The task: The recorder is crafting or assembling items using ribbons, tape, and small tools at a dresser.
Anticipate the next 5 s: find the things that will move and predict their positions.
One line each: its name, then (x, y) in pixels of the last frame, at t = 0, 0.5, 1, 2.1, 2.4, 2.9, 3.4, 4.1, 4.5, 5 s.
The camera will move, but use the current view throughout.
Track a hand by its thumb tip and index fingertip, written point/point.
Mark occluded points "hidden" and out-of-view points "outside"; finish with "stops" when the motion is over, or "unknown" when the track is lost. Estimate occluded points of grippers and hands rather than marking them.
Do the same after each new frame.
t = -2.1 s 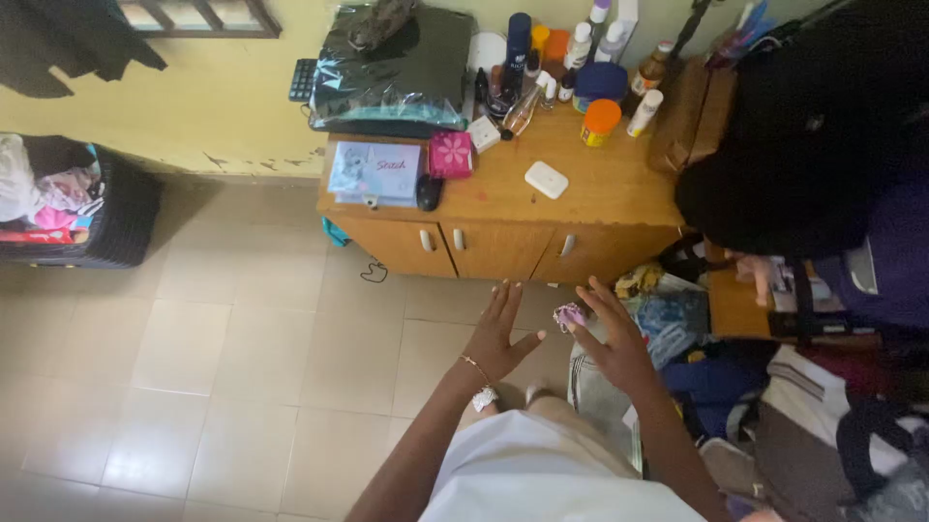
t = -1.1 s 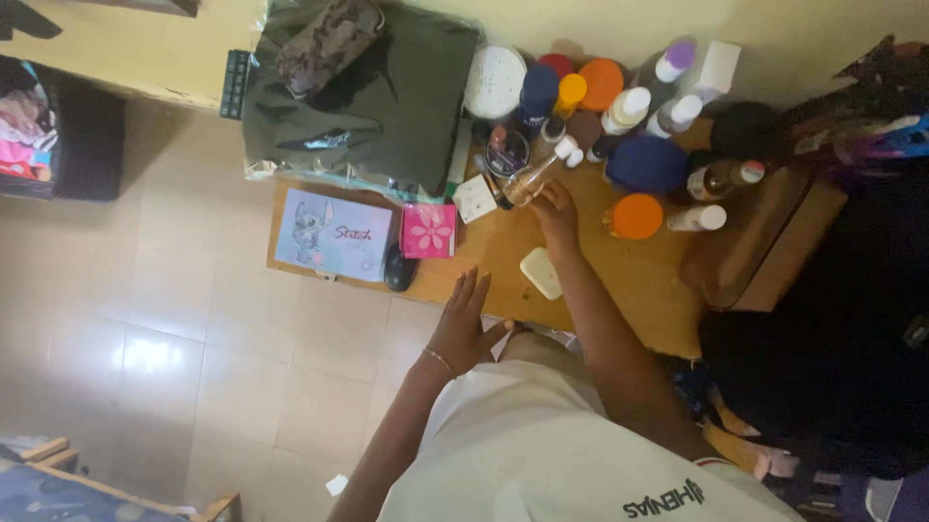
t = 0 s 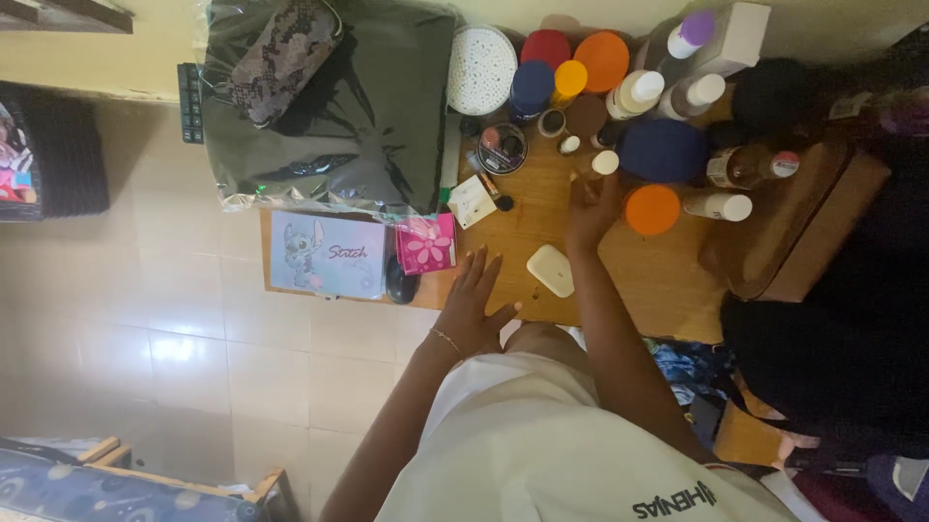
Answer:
white square earring card: (472, 202) (472, 202) (481, 216) (479, 301) (480, 304) (481, 303) (497, 297) (483, 309) (491, 307) (483, 314)
small white bottle with green cap: (450, 160) (450, 160) (450, 160) (462, 148) (464, 145) (474, 180) (558, 173) stops
white rounded rectangular case: (552, 270) (552, 270) (552, 270) (552, 270) (552, 270) (552, 270) (552, 270) (552, 270) (548, 269) (495, 188)
left hand: (518, 309)/(496, 255) (516, 308)/(494, 258) (512, 318)/(486, 271) (474, 310)/(444, 274) (474, 310)/(450, 274) (475, 308)/(454, 271) (488, 299)/(466, 262) (479, 312)/(458, 278) (484, 303)/(472, 280) (477, 311)/(460, 281)
right hand: (576, 179)/(593, 167) (507, 224)/(515, 195) (496, 234)/(484, 194) (468, 197)/(448, 179) (471, 212)/(452, 193) (479, 223)/(469, 204) (565, 180)/(564, 155) (549, 243)/(563, 214) (545, 286)/(561, 254) (495, 208)/(512, 152)

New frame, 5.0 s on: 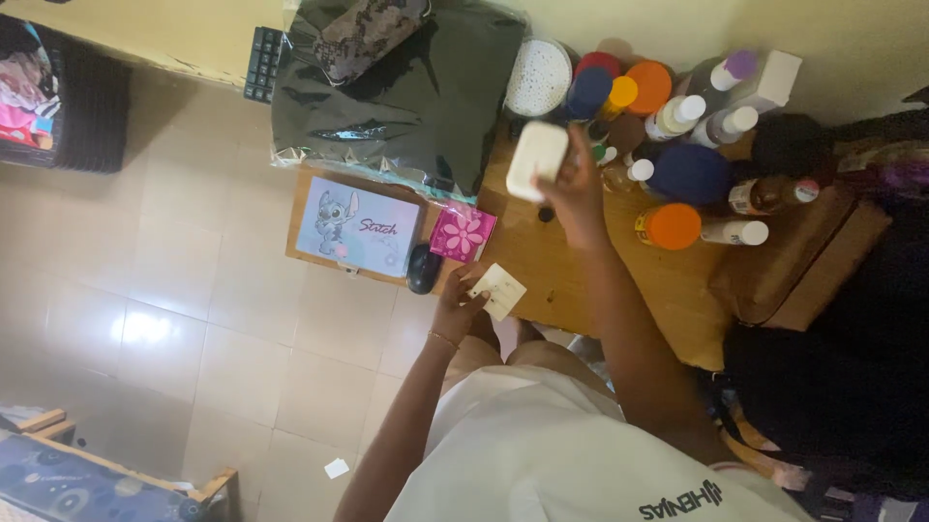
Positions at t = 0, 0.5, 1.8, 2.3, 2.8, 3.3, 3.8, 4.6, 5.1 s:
white square earring card: (498, 291) (492, 289) (598, 226) (596, 234) stops
white rounded rectangular case: (537, 161) (536, 78) (534, 87) stops
pink box with flower print: (462, 232) (462, 232) (468, 237) (511, 269) (545, 282) (545, 291) (539, 297) (533, 292) (556, 305)
left hand: (487, 296)/(475, 266) (482, 291)/(471, 266) (491, 273)/(437, 227) (492, 291)/(490, 252) (536, 312)/(530, 270) (530, 315)/(529, 303) (529, 323)/(526, 328) (523, 317)/(516, 307) (541, 325)/(528, 282)
right hand: (531, 184)/(550, 140) (527, 104)/(525, 91) (590, 247)/(625, 217) (581, 266)/(599, 235) (555, 312)/(562, 268) (554, 306)/(572, 268) (547, 303)/(566, 272) (558, 309)/(563, 271) (571, 326)/(571, 286)

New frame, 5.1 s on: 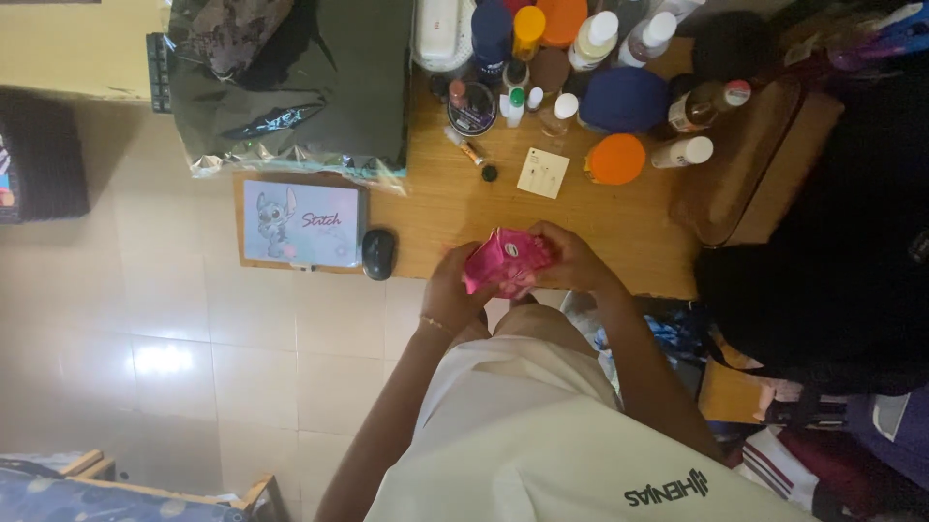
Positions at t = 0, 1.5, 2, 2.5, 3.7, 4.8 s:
white square earring card: (543, 173) (543, 173) (543, 173) (543, 173) (543, 173) (525, 184)
pink box with flower print: (507, 262) (581, 231) stops
black computer mouse: (379, 254) (435, 234) (436, 160) (411, 140) stops
small gold cosmetic tube: (466, 146) (466, 146) (466, 146) (455, 165) (486, 150) (479, 130)
left hand: (498, 286)/(479, 245) (457, 268)/(440, 233) (438, 275)/(425, 242) (428, 284)/(418, 253) (429, 283)/(424, 254) (432, 284)/(428, 257)
right hand: (530, 280)/(524, 241) (449, 248)/(455, 224) (431, 175)/(445, 161) (466, 178)/(468, 161) (485, 150)/(499, 123) (538, 210)/(540, 165)

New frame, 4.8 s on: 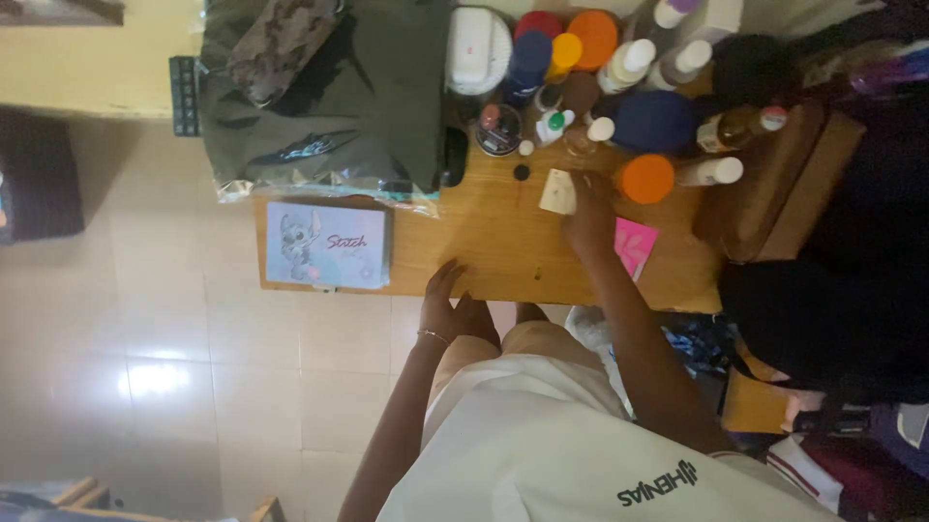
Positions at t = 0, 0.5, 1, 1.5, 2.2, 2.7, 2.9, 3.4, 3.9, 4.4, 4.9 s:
white square earring card: (562, 191) (542, 167) (549, 170) stops
small jar with orange lid: (646, 178) (646, 178) (642, 178) (612, 161) stops
brown leather bag: (781, 186) (781, 186) (781, 186) (781, 186) (782, 149) (781, 170) stops
clear glass jar with label: hidden hidden hidden hidden (850, 34) (817, 40) (838, 39) (669, 235) (530, 302) (483, 311) (481, 301)
bunch of blue-handled knives and small tools: (864, 70) (864, 70) (864, 70) (864, 70) (864, 70) (875, 17) (879, 45) (780, 220) (590, 257) (534, 258) (541, 241)
left hand: (468, 294)/(464, 267) (477, 294)/(474, 265) (487, 296)/(489, 267) (510, 282)/(513, 251) (548, 254)/(556, 221) (549, 252)/(553, 217) (546, 253)/(549, 218) (664, 282)/(664, 184) (540, 343)/(527, 279) (494, 350)/(473, 290) (485, 340)/(470, 284)
right hand: (574, 216)/(577, 172) (564, 186)/(557, 160) (628, 199)/(668, 167) (617, 191)/(646, 158) (759, 169)/(800, 110) (820, 29)/(880, 4) (857, 34)/(866, 34) (725, 256)/(764, 197) (570, 257)/(561, 254) (528, 247)/(526, 238) (525, 230)/(537, 225)

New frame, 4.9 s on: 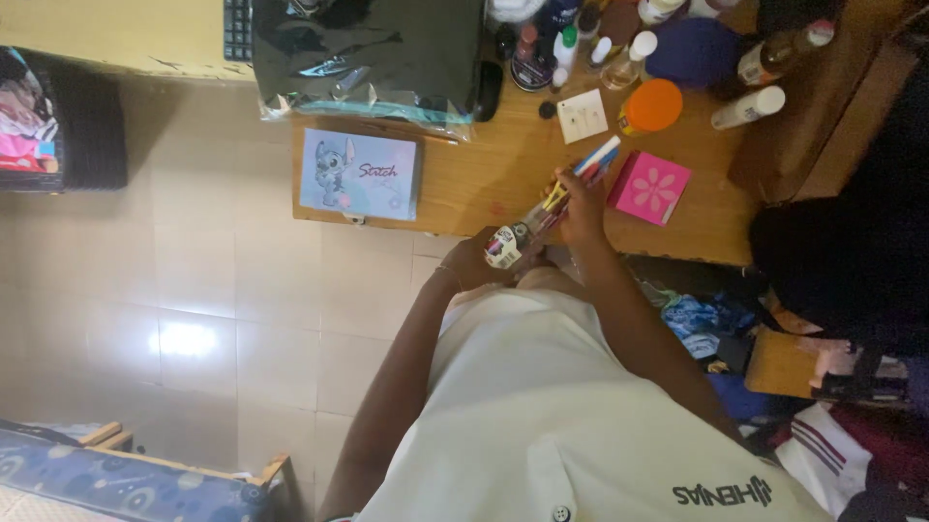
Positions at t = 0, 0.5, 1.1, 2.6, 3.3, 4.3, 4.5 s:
clear glass jar with label: (511, 244) (509, 238) (482, 242) (503, 224) (496, 222) (509, 205) (505, 200)
bunch of blue-handled knives and small tools: (576, 180) (605, 163) (653, 147) (514, 197) stops
thin pink toothbrush-like tool: hidden (546, 224) (522, 212) (530, 222) (568, 176) (555, 230) (557, 229)
left hand: (514, 279)/(502, 226) (506, 275)/(503, 229) (482, 276)/(474, 225) (519, 241)/(494, 194) (507, 241)/(486, 200) (515, 222)/(496, 175) (497, 213)/(469, 171)
right hand: (560, 171)/(572, 168) (597, 146)/(607, 145) (651, 126)/(671, 122) (524, 233)/(517, 223) (565, 157)/(555, 157) (552, 180)/(534, 184) (551, 182)/(535, 188)

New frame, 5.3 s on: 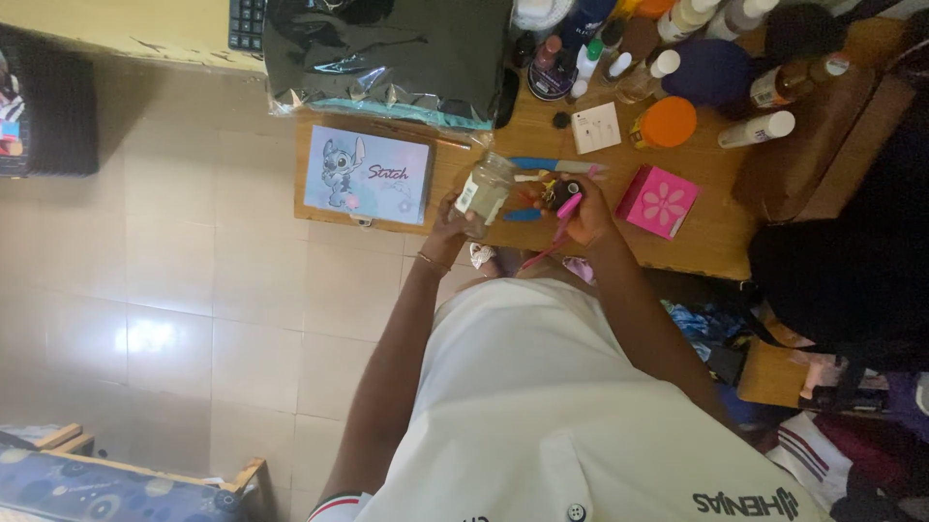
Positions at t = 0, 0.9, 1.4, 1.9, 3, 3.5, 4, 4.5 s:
clear glass jar with label: (483, 193) (495, 220) (491, 222) (513, 211) (473, 234) (426, 280) (436, 281) (453, 254)
thin pink toothbrush-like tool: (563, 223) (581, 219) (572, 201) (584, 189) stops
small black rectangular item: (565, 193) (588, 190) (583, 158) stops
small yellow tube: (549, 190) (565, 152) (573, 132) stops
blue cotton swab: hidden hidden hidden hidden (511, 159) (382, 178) (370, 196) hidden
left hand: (470, 213)/(462, 191) (511, 228)/(494, 189) (506, 234)/(485, 189) (507, 234)/(509, 186) (445, 253)/(468, 225) (462, 310)/(437, 263) (466, 307)/(442, 264) (479, 269)/(456, 240)
right hand: (569, 174)/(547, 177) (597, 165)/(582, 173) (568, 164)/(590, 145) (542, 181)/(530, 179) (522, 168)/(509, 174) (384, 193)/(388, 189) (375, 199)/(377, 187) (454, 140)/(461, 157)

